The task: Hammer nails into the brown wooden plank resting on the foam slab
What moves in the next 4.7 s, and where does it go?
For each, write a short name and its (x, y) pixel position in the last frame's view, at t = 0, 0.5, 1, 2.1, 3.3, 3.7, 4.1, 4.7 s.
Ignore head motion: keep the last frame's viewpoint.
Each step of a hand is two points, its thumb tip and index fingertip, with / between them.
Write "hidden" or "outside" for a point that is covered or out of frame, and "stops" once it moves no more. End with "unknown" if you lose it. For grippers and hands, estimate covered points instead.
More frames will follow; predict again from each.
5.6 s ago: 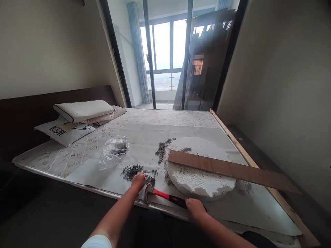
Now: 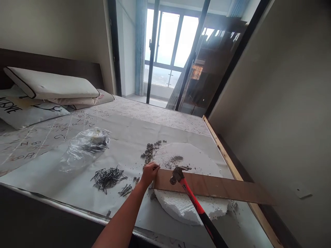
red and black claw hammer: hidden (180, 186) (180, 187) (175, 186) (180, 179) (182, 176) (180, 176) (179, 181)
left hand: (159, 167)/(160, 169) (158, 168)/(159, 171) (158, 169)/(158, 172) (158, 169)/(158, 172) (158, 170)/(158, 173) (158, 170)/(158, 173) (157, 169)/(157, 173) (155, 170)/(155, 164)

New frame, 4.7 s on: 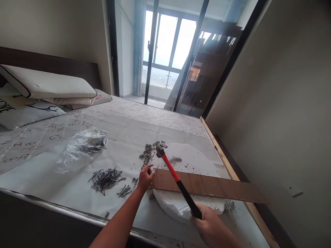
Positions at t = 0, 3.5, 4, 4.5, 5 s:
left hand: (154, 171)/(154, 165) (158, 166)/(156, 165) (161, 168)/(160, 169) (161, 168)/(161, 170) (160, 169)/(160, 172)

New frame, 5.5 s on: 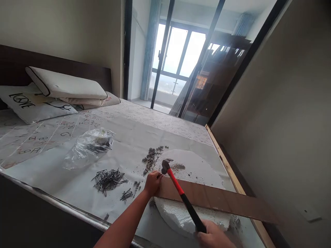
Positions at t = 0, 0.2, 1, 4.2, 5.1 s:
red and black claw hammer: (182, 194) (191, 184) (189, 185) outside hidden
right hand: (196, 234)/(202, 235) (199, 228)/(206, 233) (198, 231)/(202, 233) (219, 246)/(214, 240) unknown

